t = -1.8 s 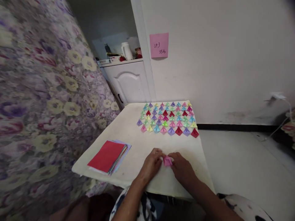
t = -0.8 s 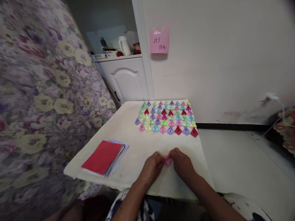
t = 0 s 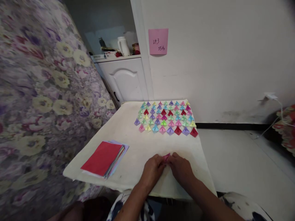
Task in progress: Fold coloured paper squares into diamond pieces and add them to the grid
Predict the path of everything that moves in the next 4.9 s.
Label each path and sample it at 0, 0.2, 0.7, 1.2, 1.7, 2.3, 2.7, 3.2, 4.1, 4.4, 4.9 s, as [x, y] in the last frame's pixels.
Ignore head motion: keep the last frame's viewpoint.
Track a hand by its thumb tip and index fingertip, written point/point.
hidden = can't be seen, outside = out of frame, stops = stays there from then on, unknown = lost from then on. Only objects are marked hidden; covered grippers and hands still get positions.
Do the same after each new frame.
pink folded paper diamond: [166, 158] [167, 159] [166, 158] [166, 158] [167, 158] [167, 157] [166, 157] [167, 156] [157, 148] [150, 144] [133, 130]
left hand: [164, 165]/[165, 167] [163, 165]/[166, 166] [163, 156]/[166, 157] [163, 157]/[164, 157] [158, 157]/[161, 157] [160, 163]/[166, 161] [160, 164]/[165, 162] [165, 160]/[165, 165] [152, 153]/[154, 156] [145, 149]/[147, 152] [131, 133]/[133, 134]
right hand: [170, 162]/[169, 164] [171, 163]/[170, 165] [171, 162]/[169, 164] [173, 163]/[169, 163] [176, 159]/[174, 162] [171, 163]/[168, 163] [169, 160]/[168, 163] [170, 160]/[167, 162] [175, 159]/[173, 160] [173, 161]/[171, 163] [169, 163]/[167, 166]

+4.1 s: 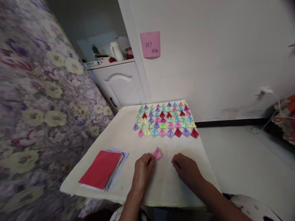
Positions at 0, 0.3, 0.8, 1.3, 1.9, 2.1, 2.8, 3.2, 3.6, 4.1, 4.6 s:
pink folded paper diamond: [158, 154] [150, 150] [131, 136] stops
left hand: [153, 160]/[155, 163] [145, 156]/[147, 159] [129, 140]/[131, 140] [130, 138]/[132, 139] [130, 139]/[133, 138] [130, 139]/[131, 134] [126, 141]/[129, 137] [118, 146]/[122, 143] [110, 161]/[111, 158] [115, 177]/[109, 167] [111, 178]/[109, 168]
right hand: [177, 164]/[175, 165] [175, 166]/[173, 168] [172, 169]/[170, 172] [171, 169]/[169, 173] [170, 169]/[168, 172] [171, 169]/[169, 173] [171, 170]/[169, 172] [171, 170]/[169, 172] [171, 171]/[169, 172] [172, 173]/[169, 173] [173, 173]/[169, 172]

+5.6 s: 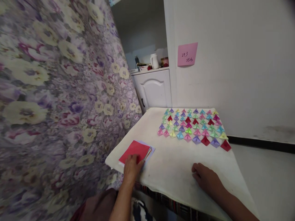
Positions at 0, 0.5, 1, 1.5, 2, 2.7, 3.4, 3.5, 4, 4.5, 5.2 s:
red paper square: [135, 151] [135, 151] [135, 150] [147, 140] [201, 158] [210, 147] [198, 141] [198, 142] [198, 144] [199, 148] [201, 146]
left hand: [141, 160]/[139, 157] [141, 158]/[137, 155] [138, 156]/[137, 155] [146, 149]/[147, 150] [203, 175]/[202, 179] [187, 152]/[188, 149] [188, 146]/[178, 137] [187, 146]/[178, 136] [187, 149]/[188, 149] [191, 149]/[188, 151] [192, 149]/[190, 146]
right hand: [198, 175]/[194, 174] [197, 174]/[193, 172] [197, 174]/[193, 172] [196, 174]/[192, 172] [212, 148]/[204, 155] [224, 151]/[218, 147] [209, 146]/[205, 143] [209, 146]/[205, 142] [207, 149]/[207, 148] [210, 151]/[208, 140] [210, 148]/[208, 143]

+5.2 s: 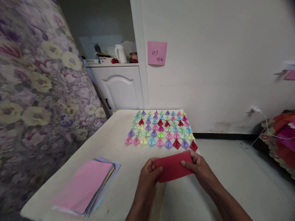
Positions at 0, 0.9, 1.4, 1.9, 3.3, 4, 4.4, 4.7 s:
red paper square: [174, 166] [162, 165] [159, 162] [161, 164] [161, 168] stops
left hand: [164, 166]/[162, 161] [162, 164]/[164, 161] [161, 162]/[160, 160] [166, 164]/[164, 157] [166, 168]/[165, 169] [170, 168]/[174, 173] [173, 171]/[173, 175] [173, 171]/[173, 174]
right hand: [183, 161]/[180, 154] [177, 171]/[171, 173] [175, 163]/[174, 156] [175, 162]/[176, 160] [177, 173]/[170, 170] [175, 166]/[179, 171] [175, 168]/[177, 166] [175, 169]/[175, 165]

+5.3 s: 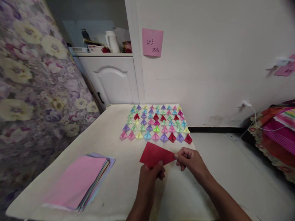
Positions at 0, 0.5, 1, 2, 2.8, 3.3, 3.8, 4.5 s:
red paper square: [157, 156] [160, 157] [168, 159] [170, 157] [169, 162] [168, 167] [170, 167] [168, 165]
left hand: [164, 161]/[164, 170] [166, 162]/[165, 172] [172, 167]/[169, 174] [163, 161]/[163, 162] [159, 159]/[160, 155] [161, 161]/[164, 157] [168, 166]/[170, 161] [166, 161]/[169, 159]
right hand: [175, 155]/[178, 160] [178, 150]/[176, 154] [174, 163]/[175, 165] [174, 162]/[176, 164] [171, 168]/[170, 169] [169, 171]/[169, 173] [170, 171]/[172, 174] [171, 164]/[173, 164]

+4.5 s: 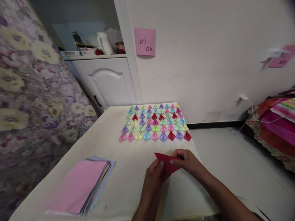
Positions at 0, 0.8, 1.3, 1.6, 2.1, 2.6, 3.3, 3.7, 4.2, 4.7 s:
left hand: [165, 160]/[168, 158] [158, 157]/[162, 160] [174, 170]/[173, 169] [171, 166]/[171, 166] [167, 163]/[165, 159] [168, 163]/[167, 159] [169, 164]/[168, 160] [170, 165]/[169, 159] [168, 167]/[171, 164] [171, 177]/[176, 167]
right hand: [171, 162]/[173, 162] [171, 165]/[174, 166] [172, 165]/[175, 165] [172, 165]/[173, 164] [175, 158]/[173, 151] [175, 159]/[171, 158] [174, 160]/[172, 161] [173, 164]/[169, 163] [176, 165]/[171, 166] [179, 166]/[174, 167]

